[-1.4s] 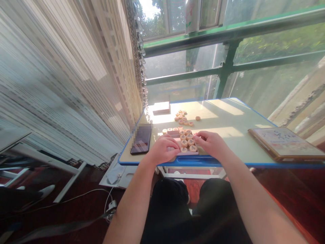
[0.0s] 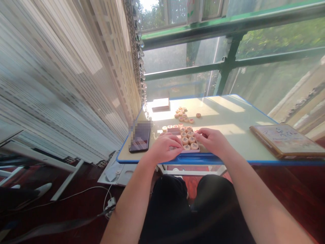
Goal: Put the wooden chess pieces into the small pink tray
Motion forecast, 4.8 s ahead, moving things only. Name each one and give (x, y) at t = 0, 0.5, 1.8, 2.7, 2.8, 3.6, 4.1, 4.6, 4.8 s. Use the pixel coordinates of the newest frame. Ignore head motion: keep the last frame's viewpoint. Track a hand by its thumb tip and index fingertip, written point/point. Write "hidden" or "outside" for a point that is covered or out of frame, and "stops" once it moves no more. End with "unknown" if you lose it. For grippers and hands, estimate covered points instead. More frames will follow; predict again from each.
left hand: (182, 150)/(184, 153) (182, 149)/(187, 149) (182, 149)/(187, 149) (182, 149)/(187, 150) (182, 149)/(187, 150) (181, 148)/(187, 150) (174, 138)/(177, 141) (176, 133)/(177, 133) (177, 133)/(179, 131)
right hand: (196, 134)/(196, 138) (196, 134)/(196, 139) (193, 148)/(191, 149) (190, 150)/(193, 154) (189, 150)/(193, 154) (194, 145)/(194, 150) (196, 142)/(192, 145) (195, 114)/(189, 114) (193, 117)/(187, 115)

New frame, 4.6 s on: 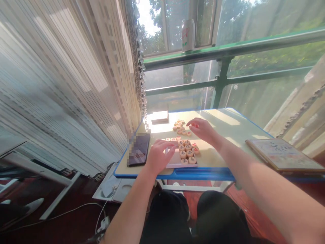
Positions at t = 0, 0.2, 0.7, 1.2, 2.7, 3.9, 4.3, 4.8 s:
round wooden chess piece: hidden hidden hidden hidden (185, 126) (187, 124) (188, 127) (192, 128)
left hand: (174, 147)/(176, 147) (175, 147)/(177, 145) (170, 127)/(175, 126) (177, 130)/(182, 131) (185, 125)/(185, 128) (185, 125)/(185, 124) (186, 128)/(187, 128) (176, 123)/(179, 122)
right hand: (192, 128)/(187, 128) (191, 131)/(185, 128) (190, 134)/(182, 132) (189, 135)/(184, 134) (186, 131)/(184, 125) (187, 126)/(187, 123) (189, 128)/(187, 126) (189, 128)/(188, 123)

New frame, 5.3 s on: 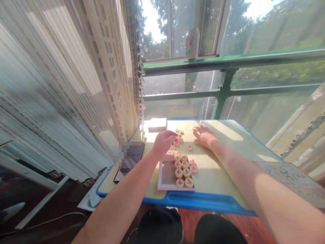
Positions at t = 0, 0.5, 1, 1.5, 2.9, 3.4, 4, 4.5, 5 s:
round wooden chess piece: hidden (200, 133) (193, 148) (190, 167) hidden hidden hidden hidden hidden
left hand: (176, 138)/(178, 137) (175, 136)/(178, 136) (193, 156)/(190, 146) (188, 178)/(190, 168) (179, 190)/(182, 187) (176, 189)/(180, 188) (175, 188)/(177, 192) (167, 177)/(173, 170) (164, 170)/(170, 162)
right hand: (194, 134)/(193, 129) (198, 133)/(197, 134) (193, 147)/(189, 150) (190, 173)/(188, 161) (186, 188)/(180, 184) (190, 188)/(182, 184) (192, 189)/(185, 189) (192, 188)/(185, 185) (195, 177)/(191, 165)

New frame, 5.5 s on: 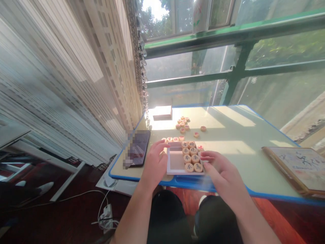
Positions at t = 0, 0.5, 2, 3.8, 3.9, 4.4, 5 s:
small pink tray: (185, 158) (200, 156) stops
round wooden chess piece: hidden (202, 153) (202, 153) (197, 129) (196, 128) (194, 125) (192, 127)
left hand: (164, 154)/(171, 148) (167, 147)/(167, 137) (168, 146)/(175, 143) (181, 127)/(183, 126) (180, 126)/(182, 124) (190, 121)/(186, 116) (174, 125)/(179, 126)
right hand: (206, 162)/(201, 156) (206, 155)/(205, 141) (195, 143)/(189, 139) (198, 133)/(193, 129) (198, 132)/(192, 128) (195, 128)/(189, 125) (196, 130)/(189, 129)

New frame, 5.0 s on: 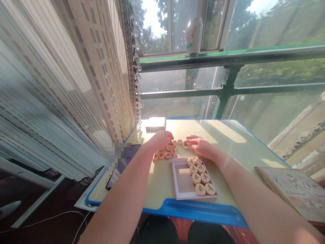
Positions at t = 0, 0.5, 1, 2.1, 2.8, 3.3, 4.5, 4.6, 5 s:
round wooden chess piece: hidden hidden hidden hidden hidden hidden (194, 144) (194, 143) (202, 137)
left hand: (168, 140)/(173, 141) (166, 144)/(175, 143) (177, 149)/(175, 148) (161, 144)/(165, 141) (166, 148)/(161, 149) (167, 157)/(169, 152) (169, 152)/(170, 153) (169, 153)/(171, 151) (175, 143)/(174, 141)
right hand: (191, 145)/(183, 144) (192, 145)/(183, 142) (191, 143)/(186, 141) (194, 144)/(191, 143) (195, 143)/(192, 143) (196, 144)/(192, 143) (196, 144)/(191, 143) (196, 144)/(191, 143) (201, 138)/(198, 136)

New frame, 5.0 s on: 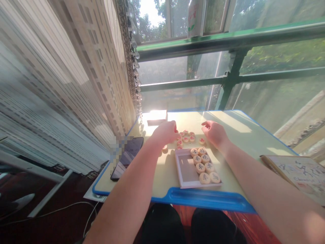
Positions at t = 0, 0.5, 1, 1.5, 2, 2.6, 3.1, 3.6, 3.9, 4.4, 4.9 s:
round wooden chess piece: (204, 128) (189, 133) (191, 130) (189, 133) (189, 135) (191, 132) (184, 150) (182, 156) stops
round wooden chess piece: (177, 132) (186, 132) (188, 130) hidden hidden hidden hidden hidden hidden hidden hidden
left hand: (176, 135)/(176, 132) (188, 134)/(185, 131) (193, 133)/(189, 130) (191, 134)/(189, 135) (180, 148)/(179, 148) (180, 149)/(180, 150) (178, 149)/(173, 149) (177, 152)/(174, 152) stops
right hand: (204, 129)/(201, 127) (191, 133)/(189, 131) (190, 135)/(188, 130) (190, 136)/(188, 134) (190, 136)/(189, 135) (192, 134)/(191, 134) (185, 154)/(183, 153) (182, 160)/(182, 159) (182, 160)/(185, 160) (183, 157)/(182, 158) (183, 158)/(180, 159)

